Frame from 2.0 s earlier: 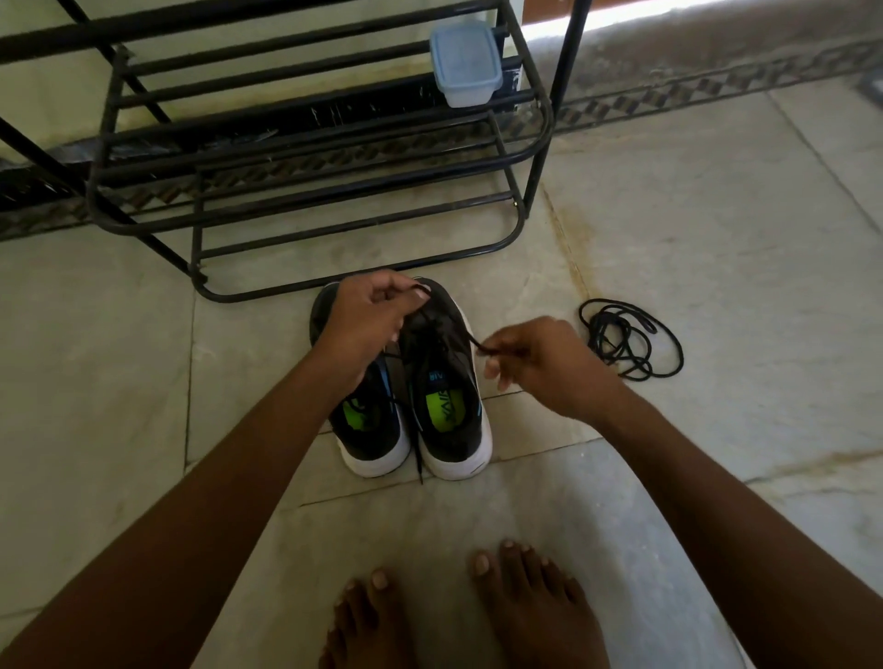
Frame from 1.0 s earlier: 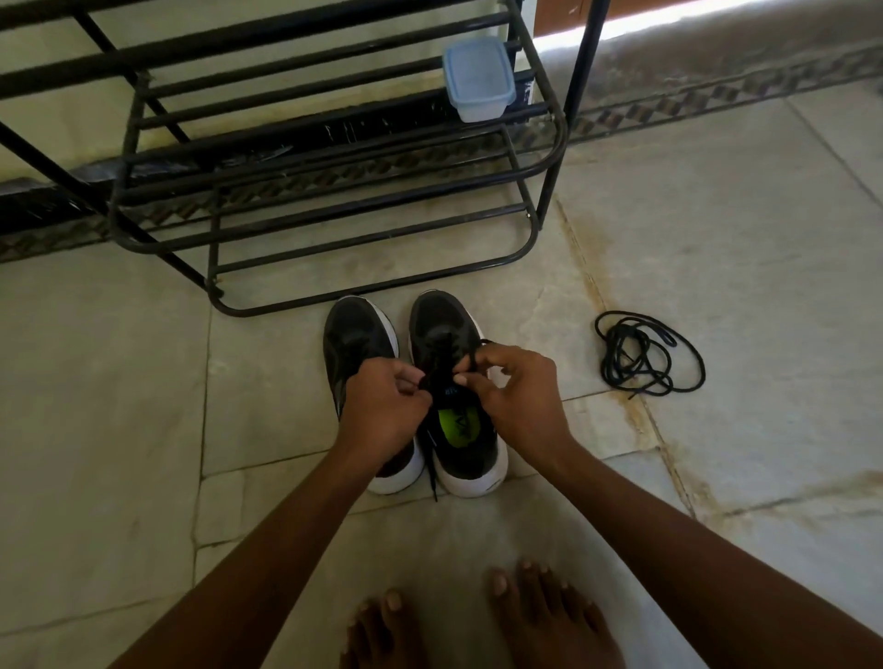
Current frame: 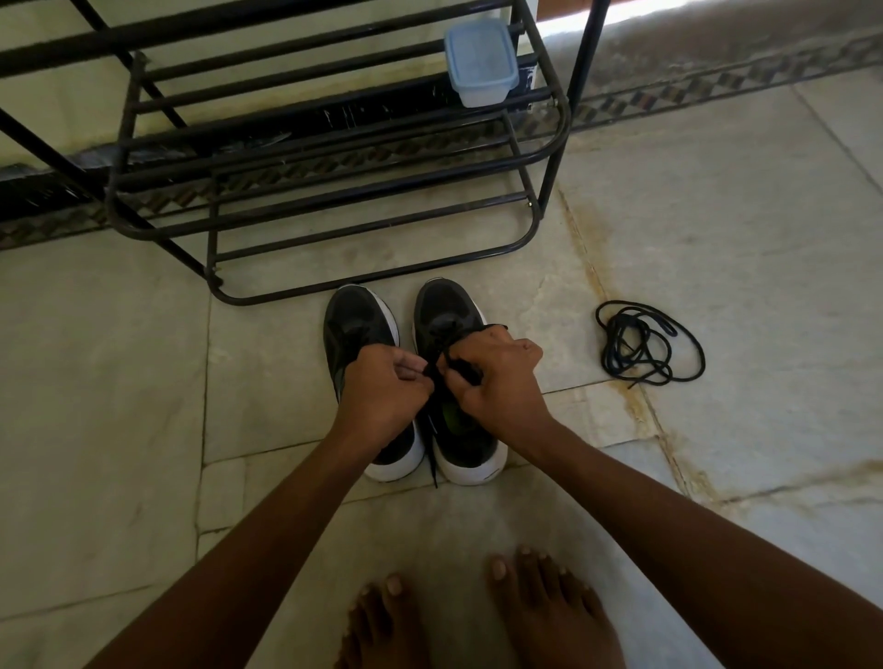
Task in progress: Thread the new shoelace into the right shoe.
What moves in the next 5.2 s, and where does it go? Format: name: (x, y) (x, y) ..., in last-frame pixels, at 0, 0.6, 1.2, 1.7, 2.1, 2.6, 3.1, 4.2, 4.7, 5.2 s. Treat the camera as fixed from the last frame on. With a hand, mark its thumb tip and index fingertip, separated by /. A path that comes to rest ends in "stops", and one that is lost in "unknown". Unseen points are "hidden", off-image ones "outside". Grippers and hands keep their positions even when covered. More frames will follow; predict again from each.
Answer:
black shoelace threaded in sneaker: (441, 364) (437, 367) (440, 367) (437, 361) (437, 369) (422, 361) (442, 363) (436, 351) (436, 335) (435, 351)
left hand: (424, 381)/(425, 368) (410, 372)/(424, 365) (419, 365)/(430, 370) (363, 326)/(373, 325) (438, 397)/(429, 366) (372, 301)/(381, 327) (438, 374)/(446, 384) (409, 301)/(421, 294) (368, 337)/(377, 333) (399, 313)/(401, 313)
right hand: (447, 370)/(445, 367) (446, 378)/(451, 379) (455, 385)/(452, 371) (465, 385)/(470, 369) (470, 381)/(475, 368) (474, 379)/(477, 367) (475, 379)/(477, 368) (459, 362)/(464, 324) (460, 298)/(463, 290) (459, 382)/(477, 355)

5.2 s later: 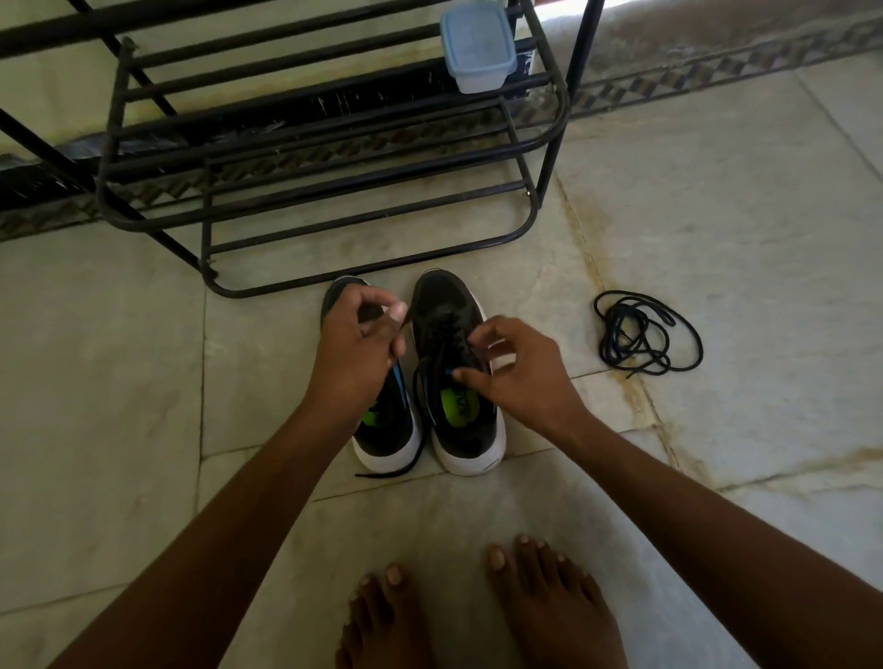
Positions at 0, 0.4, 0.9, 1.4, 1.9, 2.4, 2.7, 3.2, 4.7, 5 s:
black shoelace threaded in sneaker: (433, 342) (454, 338) (460, 343) (467, 350) (472, 349) (477, 350) stops
left hand: (397, 304)/(398, 305) (424, 342)/(437, 326) (448, 335)/(438, 339) (464, 346)/(468, 342) (464, 352)/(465, 349) (470, 355)/(465, 362) (467, 347)/(467, 353) (457, 350)/(463, 361) (464, 347)/(466, 343) (467, 347)/(468, 345)
right hand: (457, 373)/(475, 346) (470, 367)/(481, 353) (479, 366)/(485, 343) (486, 362)/(486, 348) (485, 363)/(486, 350) (478, 371)/(479, 351) (482, 371)/(477, 351) (487, 368)/(479, 361) stops

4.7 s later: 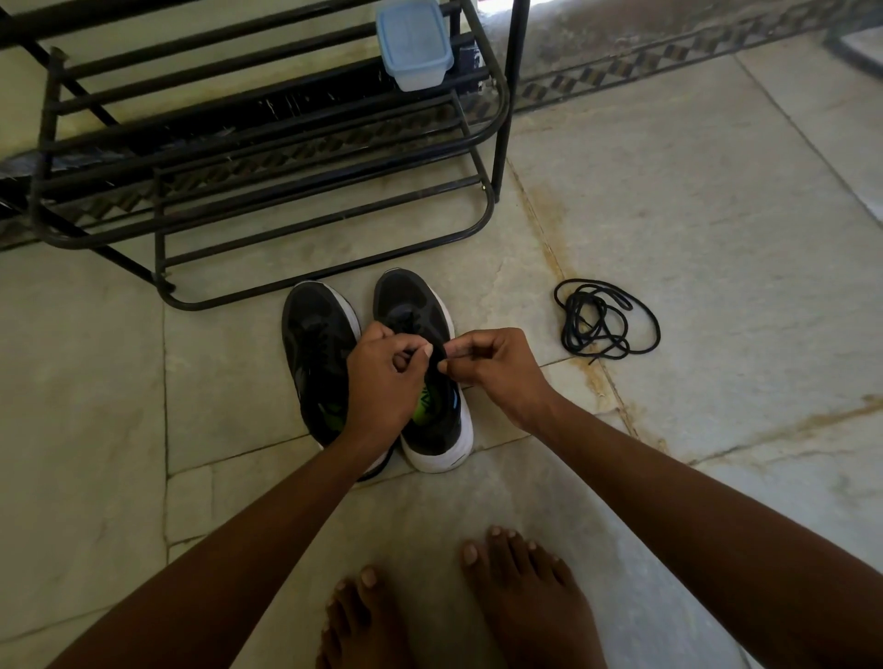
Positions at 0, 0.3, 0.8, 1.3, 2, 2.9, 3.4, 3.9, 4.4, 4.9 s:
black shoelace threaded in sneaker: (436, 352) (437, 351) (437, 350) (434, 348) (428, 346) (427, 352) (440, 346) (430, 343) (424, 350) (415, 351)
left hand: (423, 345)/(426, 341) (427, 344)/(428, 343) (428, 347)/(429, 351) (424, 348)/(428, 340) (425, 352)/(416, 336) (417, 357)/(404, 348) (410, 360)/(399, 360) (415, 362)/(400, 354) (404, 370)/(397, 358) (379, 349)/(389, 347)
right hand: (446, 363)/(442, 351) (447, 359)/(443, 350) (449, 353)/(440, 346) (446, 352)/(440, 340) (443, 346)/(441, 352) (435, 359)/(442, 356) (468, 255)/(469, 273) (440, 335)/(450, 342) (466, 333)/(471, 339) (458, 338)/(445, 349)

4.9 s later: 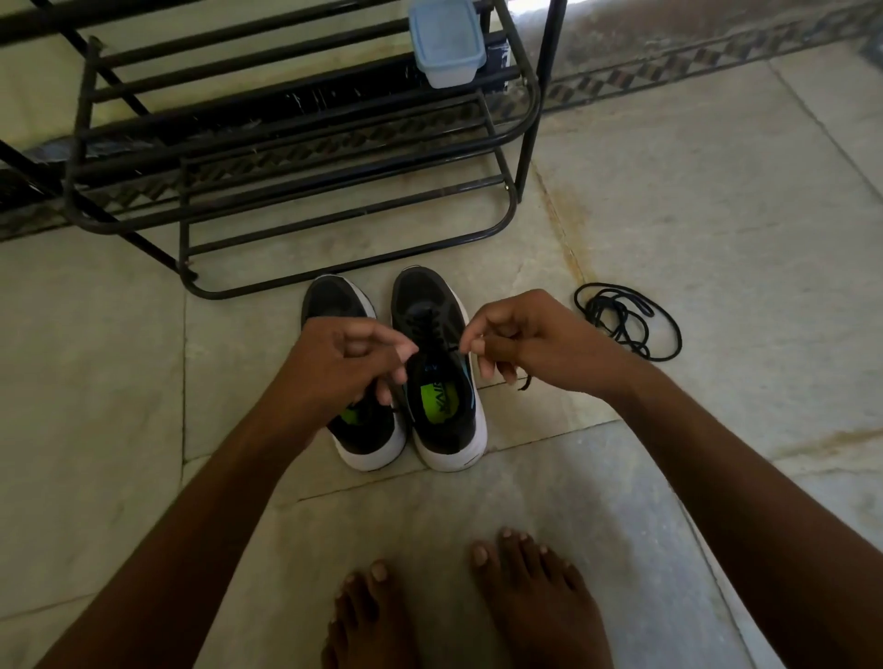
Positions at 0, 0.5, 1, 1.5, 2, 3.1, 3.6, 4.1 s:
black shoelace threaded in sneaker: (436, 349) (420, 337) (417, 303) (407, 272) (402, 267) stops
left hand: (400, 344)/(410, 343) (371, 295)/(386, 298) (356, 211)/(383, 214) (369, 183)/(368, 164) (362, 163)/(355, 152) (359, 168)/(352, 152) (362, 171)/(354, 149) (371, 168)/(364, 149)
right hand: (479, 337)/(466, 348) (466, 317)/(450, 313) (450, 224)/(426, 242) (427, 181)/(403, 185) (412, 174)/(396, 165) (407, 159)/(401, 154) stops

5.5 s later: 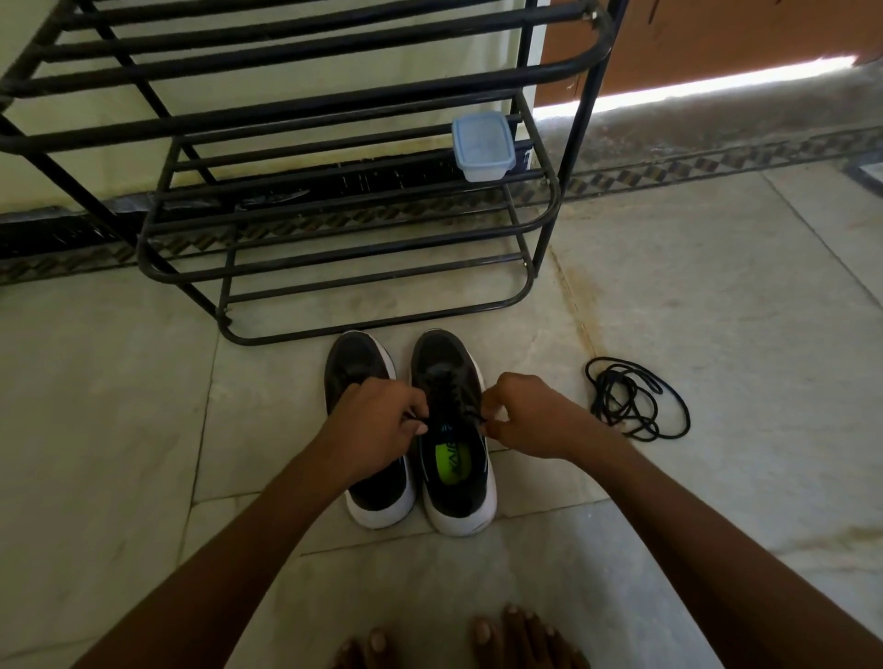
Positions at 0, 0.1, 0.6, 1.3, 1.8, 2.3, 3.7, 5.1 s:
black shoelace threaded in sneaker: (450, 412) (452, 411) (455, 421) (429, 420) (421, 416) (476, 396) (447, 411) (446, 414)
left hand: (426, 423)/(431, 413) (430, 419)/(434, 415) (438, 409)/(449, 422) (373, 417)/(381, 421) (391, 390)/(392, 410) (478, 421)/(476, 421) (332, 418)/(340, 423) (313, 426)/(319, 426)
right hand: (485, 426)/(491, 421) (483, 416)/(493, 420) (471, 414)/(479, 434) (424, 434)/(447, 474) (432, 444)/(442, 448) (494, 377)/(480, 384) (557, 401)/(543, 405) (574, 407)/(553, 406)

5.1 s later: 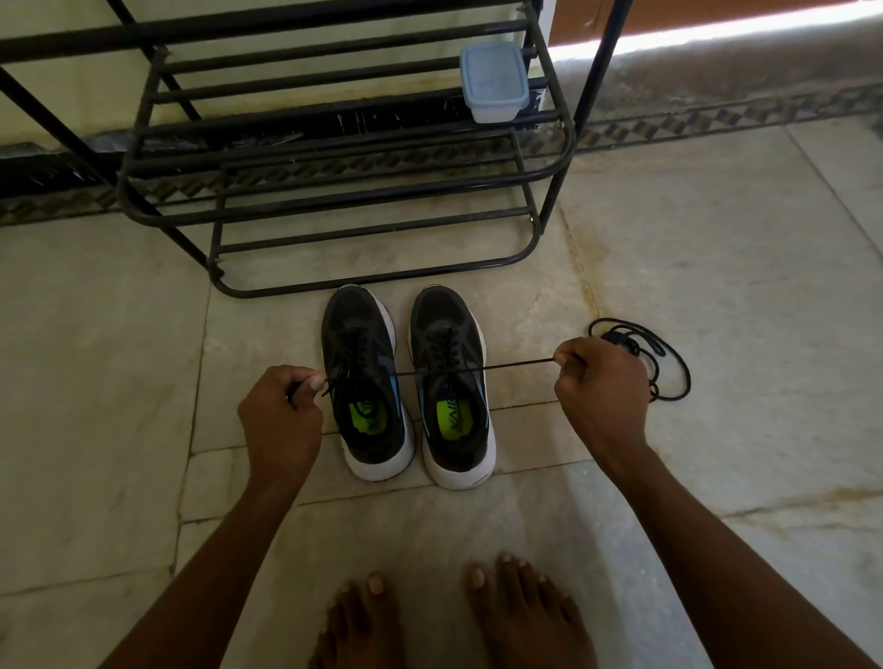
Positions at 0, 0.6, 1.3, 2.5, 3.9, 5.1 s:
black shoelace threaded in sneaker: (447, 371) (450, 371) (462, 362) (456, 363) (460, 353) (450, 354)
left hand: (311, 380)/(317, 380) (414, 363)/(428, 346) (421, 340)/(437, 349) (452, 361)/(445, 348) (462, 319)/(457, 333) (429, 341)/(439, 336)
right hand: (578, 367)/(555, 365) (478, 394)/(480, 388) (497, 323)/(478, 350) (465, 371)/(454, 356) (471, 356)/(468, 352) (463, 350)/(464, 340)

